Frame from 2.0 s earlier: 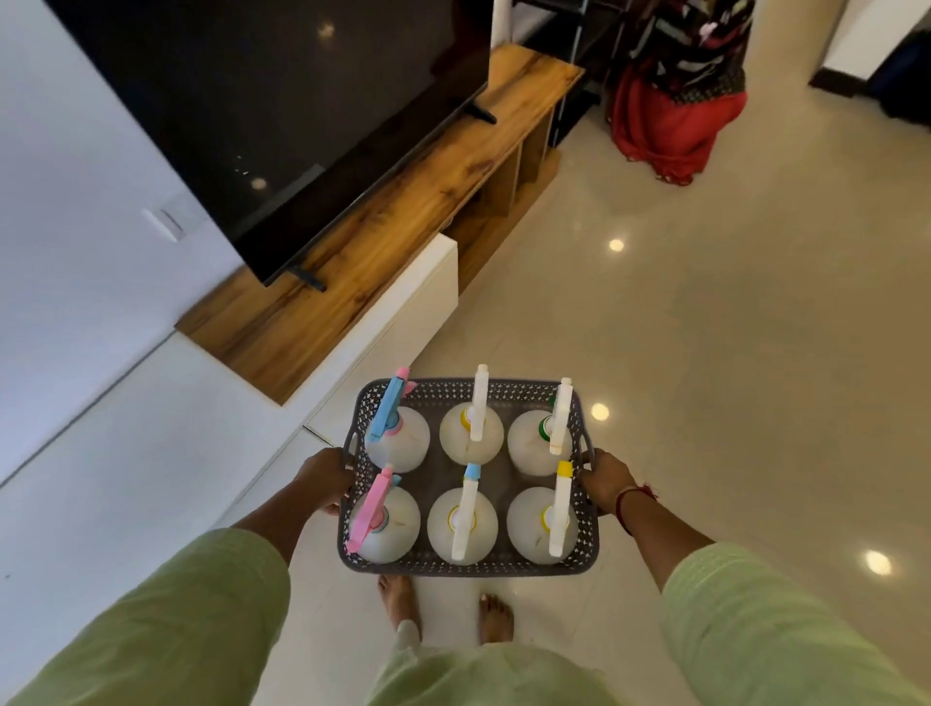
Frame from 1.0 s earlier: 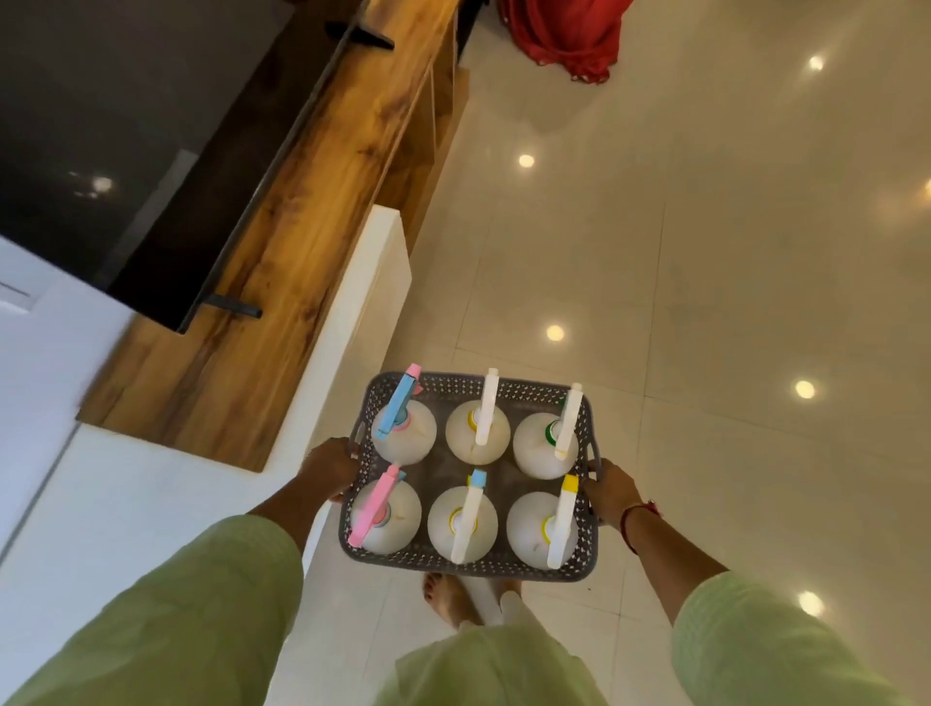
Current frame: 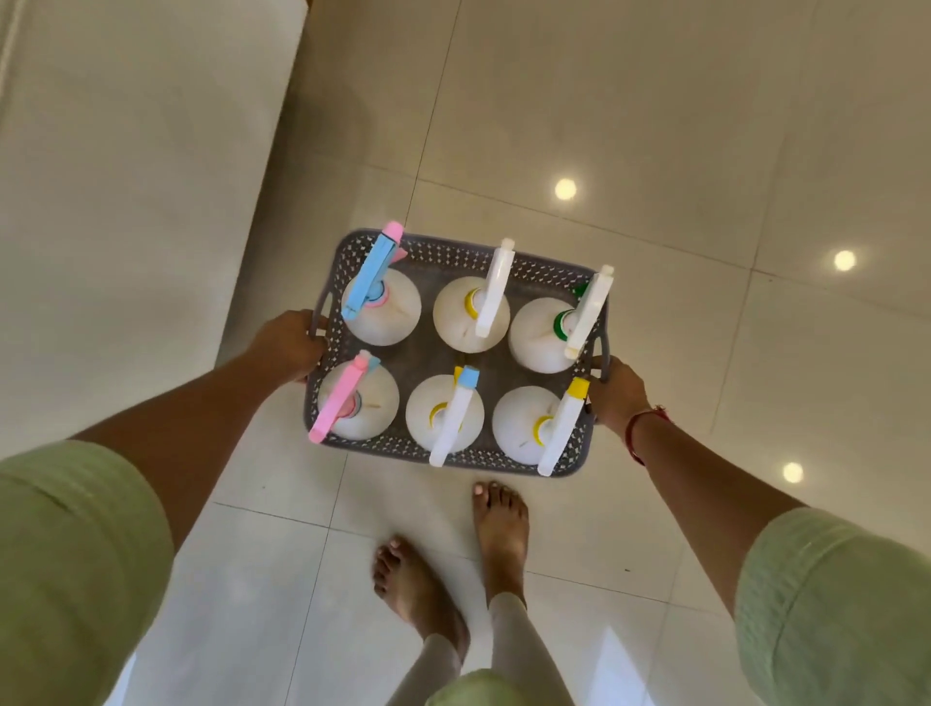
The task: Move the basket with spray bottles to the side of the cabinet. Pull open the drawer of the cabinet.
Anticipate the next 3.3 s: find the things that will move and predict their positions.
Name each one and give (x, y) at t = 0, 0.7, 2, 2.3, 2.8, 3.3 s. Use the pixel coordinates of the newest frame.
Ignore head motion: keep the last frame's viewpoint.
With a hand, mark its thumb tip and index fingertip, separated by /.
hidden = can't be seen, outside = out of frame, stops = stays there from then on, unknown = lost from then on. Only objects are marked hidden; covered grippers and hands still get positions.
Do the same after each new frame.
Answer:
grey basket with spray bottles: (458, 354) (476, 343) stops
left hand: (319, 340)/(331, 331) (367, 325)/(374, 317) (264, 476)/(257, 450) (212, 628)/(212, 599) outside outside
right hand: (580, 374)/(582, 367) (574, 373)/(575, 364) (548, 302)/(534, 285) (396, 352)/(380, 342) (198, 532)/(195, 525) (128, 619)/(126, 620)

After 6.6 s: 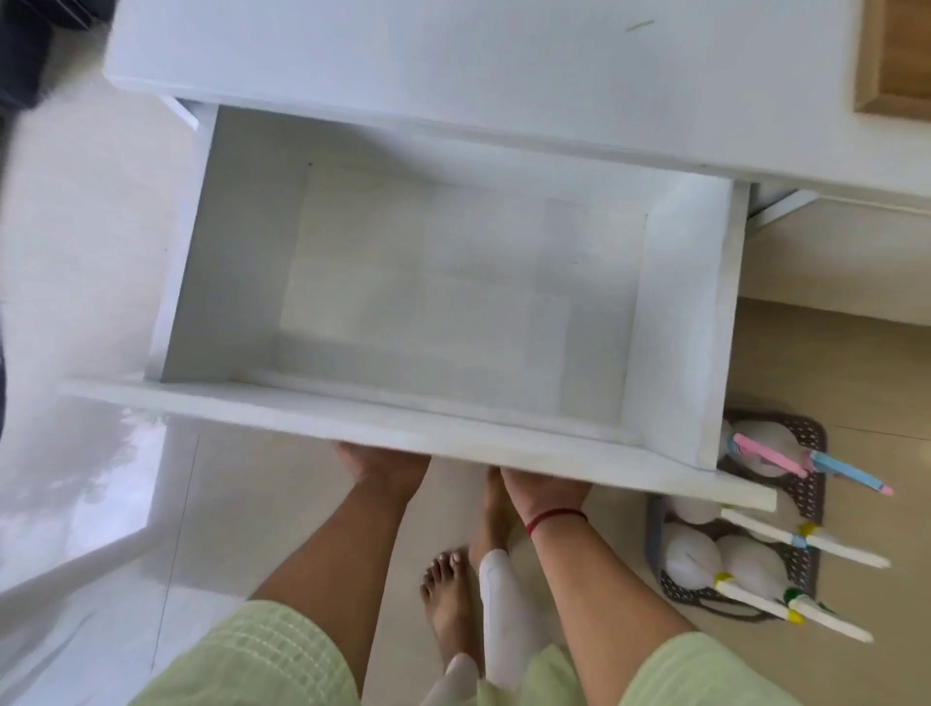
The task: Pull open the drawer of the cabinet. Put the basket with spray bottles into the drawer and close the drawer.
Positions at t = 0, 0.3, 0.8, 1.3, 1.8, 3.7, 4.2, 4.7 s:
grey basket with spray bottles: (738, 517) (738, 517) (738, 517) (738, 517) (738, 517) (744, 503) (816, 544) outside
white cabinet drawer: (444, 328) (408, 449) stops
left hand: (421, 523)/(414, 505) (315, 455)/(388, 454) (400, 496)/(458, 488) (549, 526)/(580, 524) (785, 548)/(756, 568) (741, 409)/(726, 400) (803, 424)/(782, 414) outside
right hand: (553, 414)/(518, 418) (615, 500)/(546, 486) (674, 525)/(598, 504) (805, 614)/(706, 561) outside/(811, 659) (726, 592)/(719, 587) (805, 648)/(797, 636) outside

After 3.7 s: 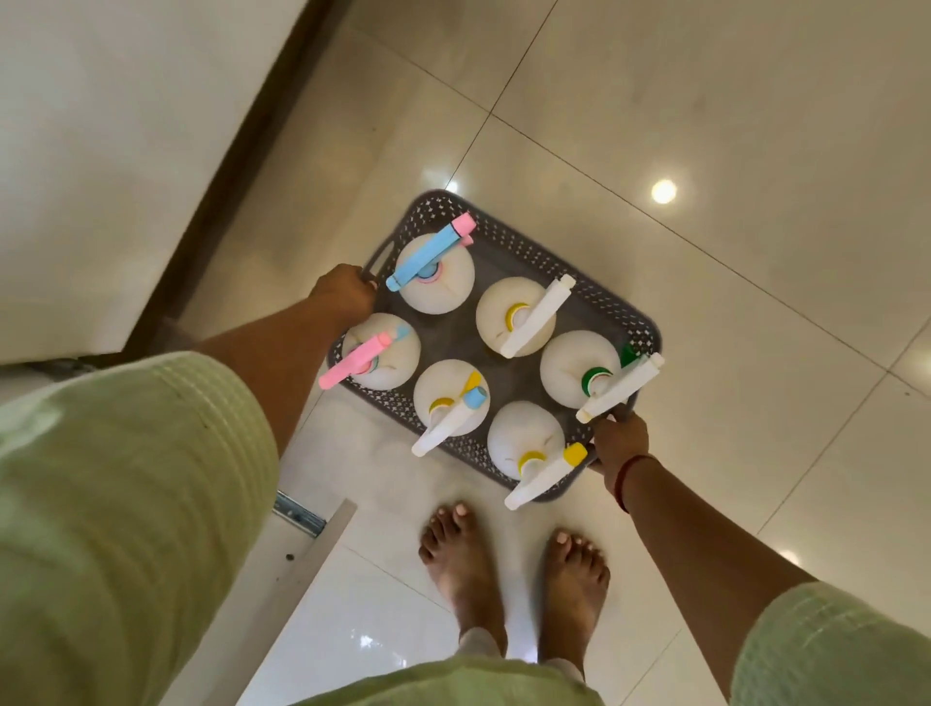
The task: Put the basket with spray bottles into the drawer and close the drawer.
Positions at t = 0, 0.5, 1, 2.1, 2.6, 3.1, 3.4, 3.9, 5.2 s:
grey basket with spray bottles: (492, 345) (530, 336) (608, 218) hidden hidden outside outside outside outside
left hand: (375, 287)/(369, 288) (369, 264)/(365, 270) (211, 152)/(259, 170) unknown
right hand: (593, 414)/(594, 406) (662, 413)/(657, 396) outside unknown

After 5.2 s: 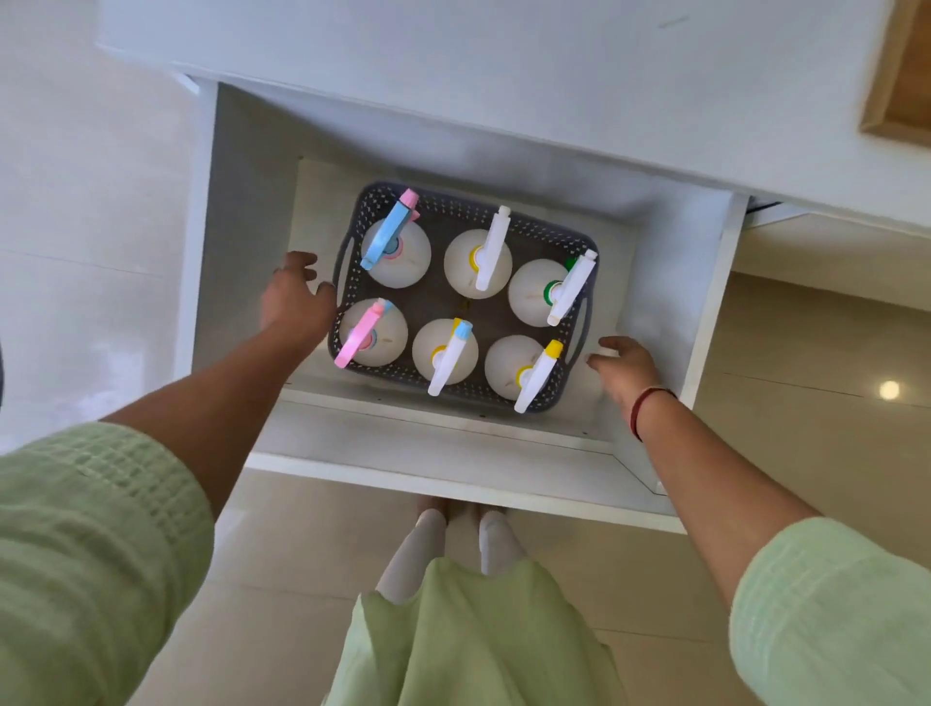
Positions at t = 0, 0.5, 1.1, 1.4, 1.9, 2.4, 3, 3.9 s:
white cabinet drawer: (444, 422) (444, 422) (419, 481) (423, 453) (453, 342) (470, 250) (476, 200) (482, 196)
left hand: (322, 281)/(309, 257) (326, 363)/(319, 334) (401, 512)/(396, 435) (387, 479)/(404, 402) (409, 367)/(425, 285) (424, 280)/(448, 186) (445, 267)/(473, 172) (428, 291)/(443, 193)
right hand: (587, 356)/(595, 339) (566, 435)/(576, 413) (596, 520)/(596, 497) (605, 490)/(607, 471) (628, 382)/(682, 333) (654, 277)/(679, 262) (643, 260)/(665, 201) (603, 289)/(638, 211)

